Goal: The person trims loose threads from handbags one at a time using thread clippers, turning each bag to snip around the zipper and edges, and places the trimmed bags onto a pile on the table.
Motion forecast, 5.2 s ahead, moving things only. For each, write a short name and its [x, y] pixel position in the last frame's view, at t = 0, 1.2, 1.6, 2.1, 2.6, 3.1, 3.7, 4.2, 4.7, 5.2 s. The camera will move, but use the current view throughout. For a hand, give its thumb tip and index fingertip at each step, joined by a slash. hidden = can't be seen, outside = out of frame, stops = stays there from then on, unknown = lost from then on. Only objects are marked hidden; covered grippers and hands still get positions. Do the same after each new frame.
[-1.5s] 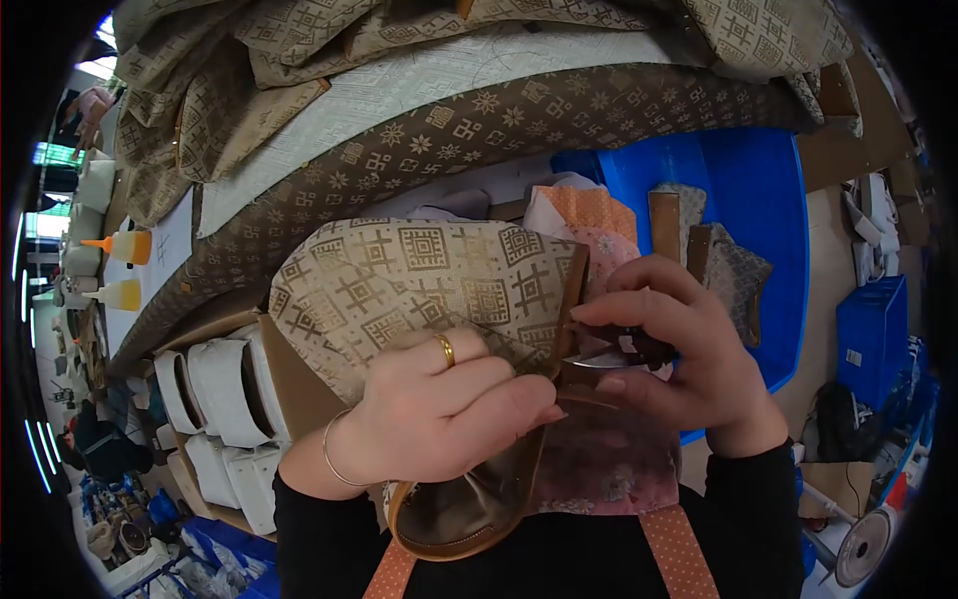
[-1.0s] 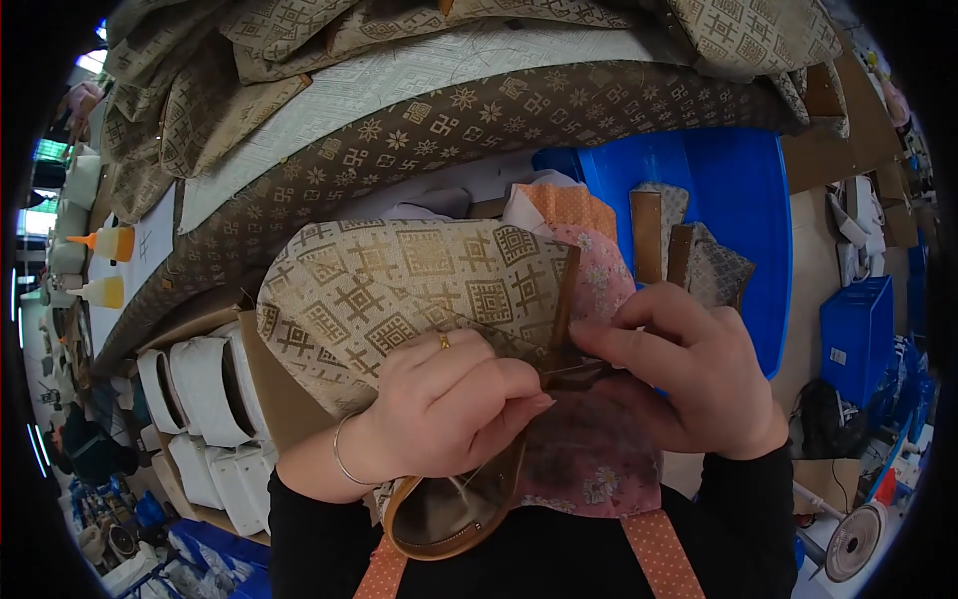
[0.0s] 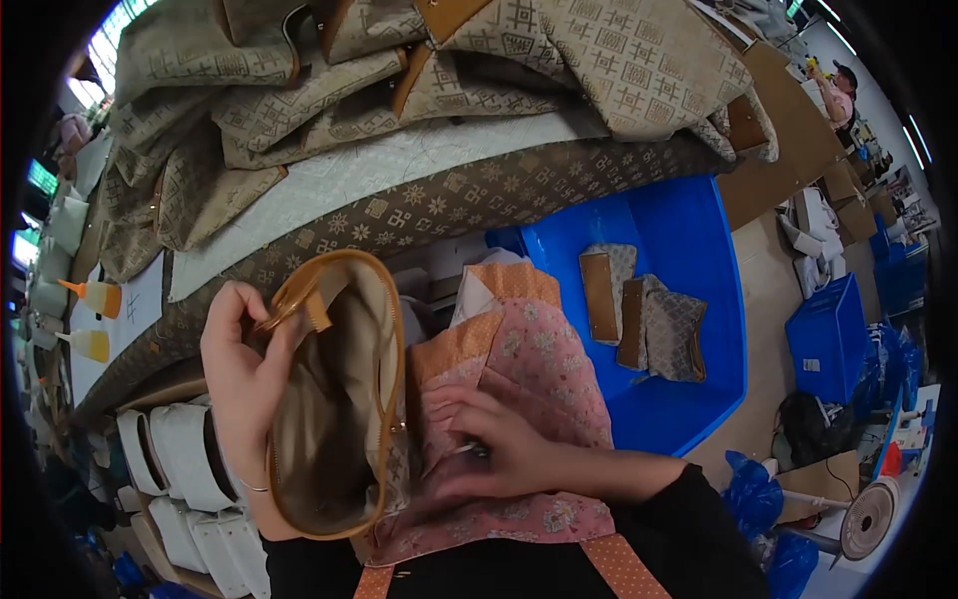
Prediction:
dark-handled thread clippers: [473, 448] [754, 95] [690, 294] [698, 314] [684, 332] [760, 328] [478, 358] [526, 346] [456, 339] [476, 335]
beige patterned handbag with tan trim: [341, 392] [648, 6] hidden hidden hidden [698, 21] hidden hidden hidden hidden
beige patterned handbag with tan trim: [669, 329] [669, 329] [681, 314] [666, 322] [669, 317] [623, 282] [361, 357] [353, 352] [342, 350] [350, 353]
left hand: [283, 319]/[260, 323] [177, 364]/[172, 354] [365, 220]/[351, 167] [465, 199]/[478, 147] [507, 197]/[521, 139] [547, 280]/[552, 259] [366, 350]/[352, 307] [404, 363]/[393, 341] [413, 364]/[409, 344] [408, 367]/[402, 340]
right hand: [446, 483]/[455, 440] [759, 54]/[754, 57] [681, 291]/[681, 285] [693, 313]/[698, 308] [679, 328]/[681, 329] [736, 334]/[731, 300] [456, 381]/[443, 337] [498, 375]/[487, 330] [446, 360]/[450, 322] [459, 352]/[460, 322]

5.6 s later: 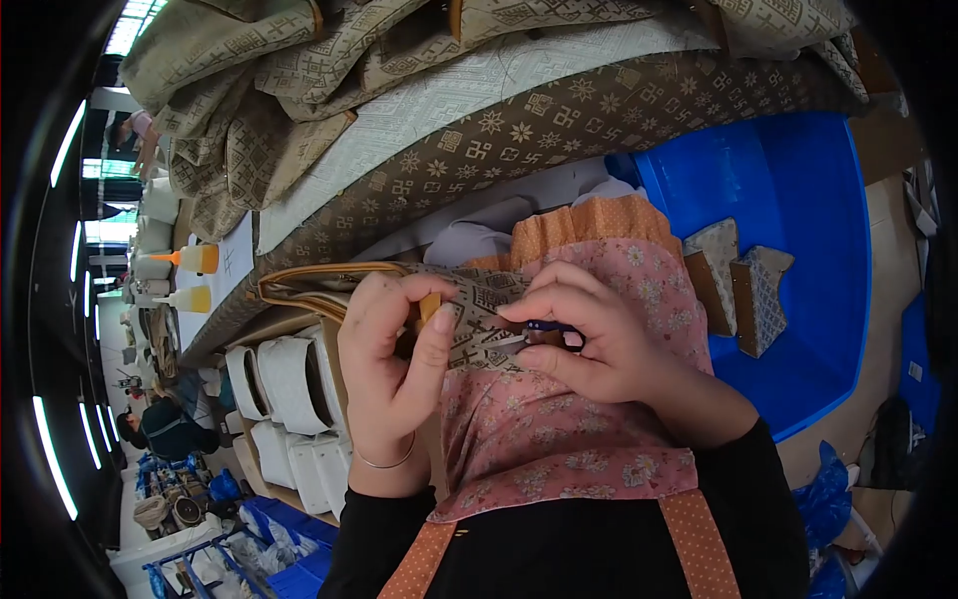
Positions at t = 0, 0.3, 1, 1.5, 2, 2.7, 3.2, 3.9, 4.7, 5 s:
dark-handled thread clippers: [539, 334] [527, 331] [514, 316] [527, 313] [558, 310] [563, 322] [594, 320] [478, 304] [469, 288] [468, 299]
beige patterned handbag with tan trim: [427, 314] [415, 310] [407, 300] [410, 295] [419, 293] [425, 296] [427, 285] [377, 396] [470, 379] [467, 385]
left hand: [439, 315]/[440, 297] [443, 314]/[447, 312] [443, 299]/[445, 305] [465, 301]/[473, 311] [510, 319]/[509, 302] [515, 325]/[506, 326] [506, 293]/[528, 261] [261, 343]/[315, 296] [431, 302]/[422, 257] [418, 301]/[404, 255]
right hand: [525, 365]/[508, 319] [515, 357]/[497, 317] [509, 342]/[489, 311] [527, 337]/[515, 312] [560, 337]/[544, 307] [567, 347]/[553, 326] [589, 362]/[582, 314] [434, 269]/[395, 243] [459, 316]/[457, 253] [462, 327]/[465, 273]

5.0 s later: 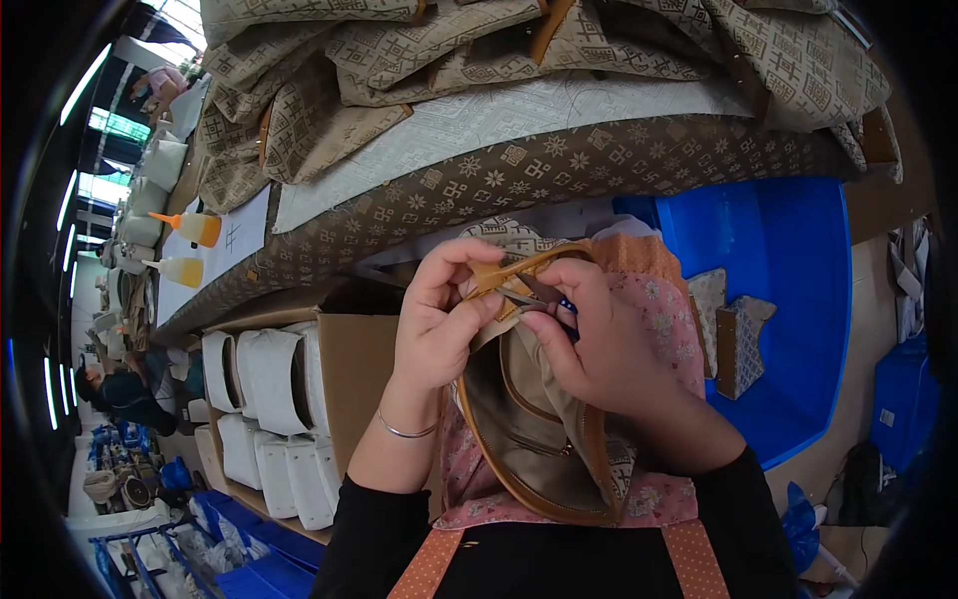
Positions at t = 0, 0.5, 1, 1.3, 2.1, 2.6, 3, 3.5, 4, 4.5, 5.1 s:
dark-handled thread clippers: [545, 299] [553, 308] [554, 309] [553, 307] [552, 304] [548, 303] [557, 316] [574, 332] [614, 411] [632, 442] hidden
beige patterned handbag with tan trim: [536, 382] [539, 386] [540, 387] [539, 388] [543, 389] [540, 386] [535, 385] [537, 385] [516, 378] [498, 351] hidden
left hand: [493, 296]/[491, 248] [485, 288]/[495, 266] [487, 285]/[497, 263] [490, 287]/[496, 264] [502, 299]/[494, 281] [502, 304]/[492, 289] [513, 319]/[503, 301] [534, 346]/[544, 337] [420, 310]/[402, 303] [321, 307]/[316, 298] [263, 317]/[266, 307]
right hand: [533, 326]/[547, 275] [542, 327]/[556, 283] [545, 326]/[557, 275] [547, 325]/[555, 273] [539, 318]/[552, 277] [542, 324]/[545, 291] [550, 336]/[554, 296] [574, 349]/[572, 317] [585, 420]/[610, 353] [604, 441]/[602, 407] unknown

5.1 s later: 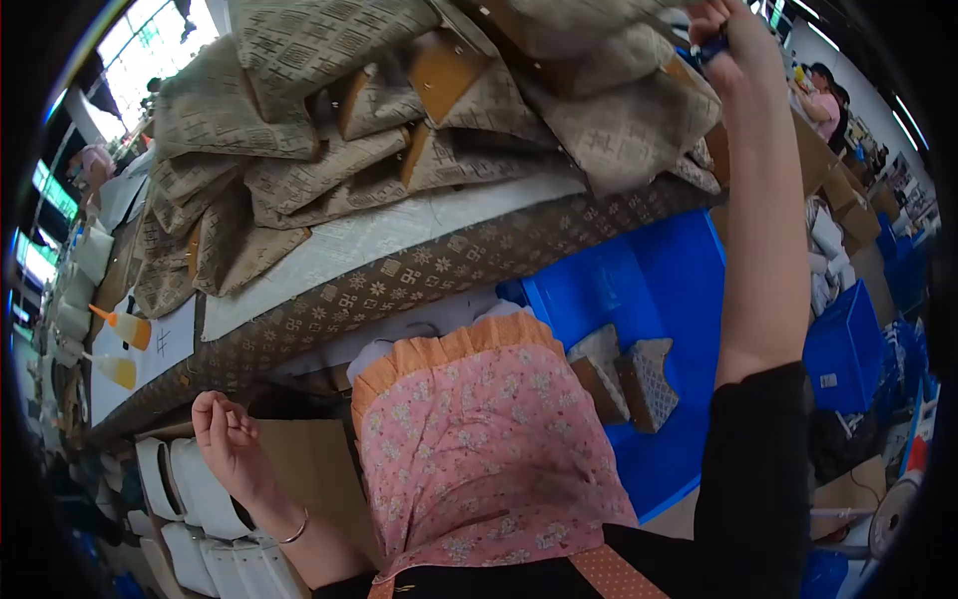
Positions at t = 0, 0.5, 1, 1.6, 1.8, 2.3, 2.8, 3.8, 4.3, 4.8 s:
dark-handled thread clippers: [711, 45] [677, 325] [634, 369] [622, 389] [643, 368] [623, 417] [522, 372] [493, 388] [483, 387] [510, 395]
beige patterned handbag with tan trim: [647, 383] [647, 383] [655, 378] [629, 384] [632, 353] [556, 359] [424, 396] [413, 411] [420, 411] [434, 410]
left hand: [209, 406]/[211, 398] [345, 323]/[331, 286] [464, 262]/[466, 212] [469, 259]/[471, 208] [548, 287]/[535, 229] [440, 386]/[428, 360] [314, 420]/[278, 386] [449, 389]/[448, 376] [457, 397]/[458, 383] [476, 376]/[474, 358]
right hand: [751, 34]/[727, 21] [681, 305]/[671, 314] [629, 370]/[629, 371] [617, 391]/[617, 383] [632, 364]/[633, 357] [601, 400]/[587, 392] [500, 379]/[498, 372] [486, 400]/[485, 372] [488, 398]/[487, 379] [502, 412]/[495, 384]

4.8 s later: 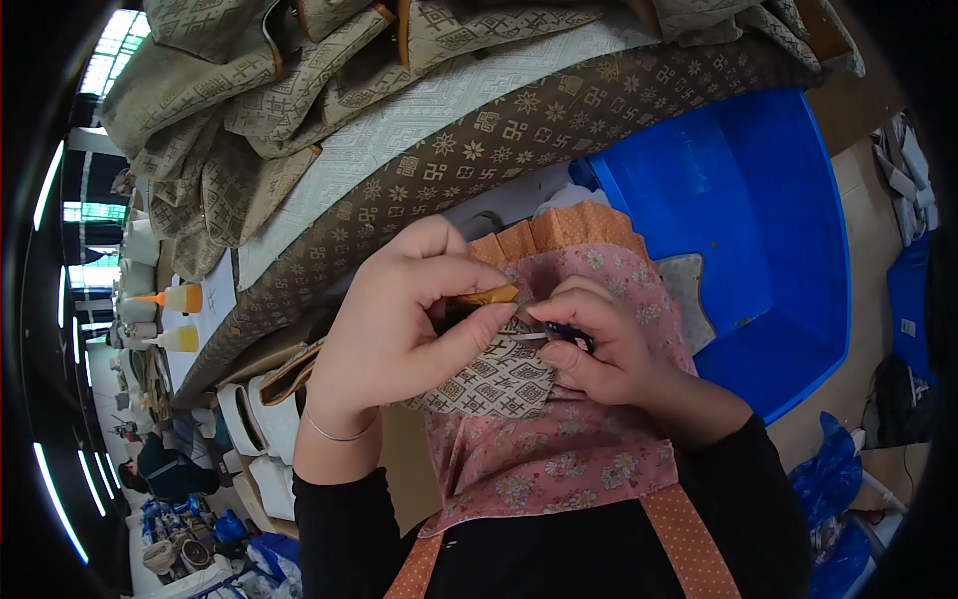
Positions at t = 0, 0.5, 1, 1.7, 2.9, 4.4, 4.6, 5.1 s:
dark-handled thread clippers: [554, 332] [560, 320] [564, 306] [570, 309] [565, 366] [445, 355] [455, 334] [443, 346]
beige patterned handbag with tan trim: [442, 364] [469, 353] [466, 353] [463, 360] [457, 368] [514, 344] [508, 350] [503, 348]
left hand: [496, 317]/[493, 289] [514, 287]/[512, 284] [512, 274]/[511, 275] [516, 276]/[513, 287] [469, 337]/[535, 285] [388, 352]/[398, 352] [421, 348]/[395, 374] [430, 364]/[393, 370]
right hand: [543, 354]/[532, 318] [549, 338]/[536, 305] [549, 321]/[545, 291] [553, 322]/[549, 298] [518, 398]/[528, 337] [437, 372]/[427, 331] [448, 350]/[443, 314] [448, 362]/[433, 331]

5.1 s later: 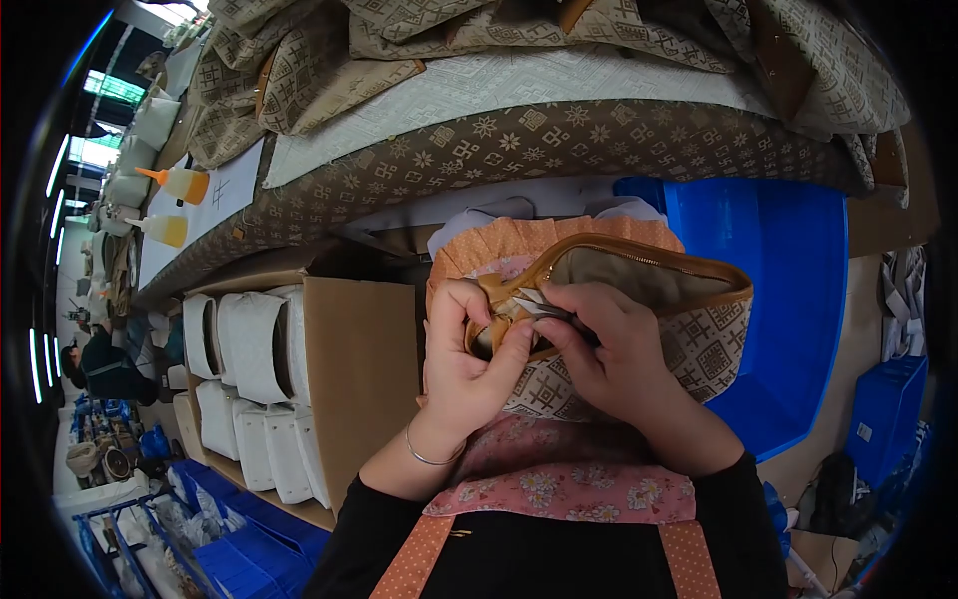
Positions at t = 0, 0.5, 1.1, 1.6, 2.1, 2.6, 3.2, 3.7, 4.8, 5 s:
dark-handled thread clippers: [552, 311] [560, 313] [561, 313] [553, 319] [545, 329] [552, 344] [554, 351] [569, 362] [642, 388] [606, 372]
beige patterned handbag with tan trim: [617, 329] [618, 331] [616, 333] [618, 335] [620, 336] [619, 336] [619, 341] [612, 338] [614, 353] [586, 356]
left hand: [524, 328]/[483, 323] [529, 331]/[484, 328] [530, 338]/[489, 330] [521, 342]/[483, 317] [523, 353]/[493, 330] [505, 354]/[487, 312] [515, 358]/[511, 346] [532, 386]/[542, 385] [531, 377]/[520, 390] [545, 394]/[530, 404]
right hand: [549, 330]/[551, 292] [552, 328]/[556, 296] [558, 330]/[566, 302] [543, 335]/[550, 299] [543, 343]/[543, 314] [542, 362]/[551, 325] [555, 374]/[564, 349] [595, 393]/[579, 359] [624, 408]/[650, 324] [597, 384]/[599, 335]

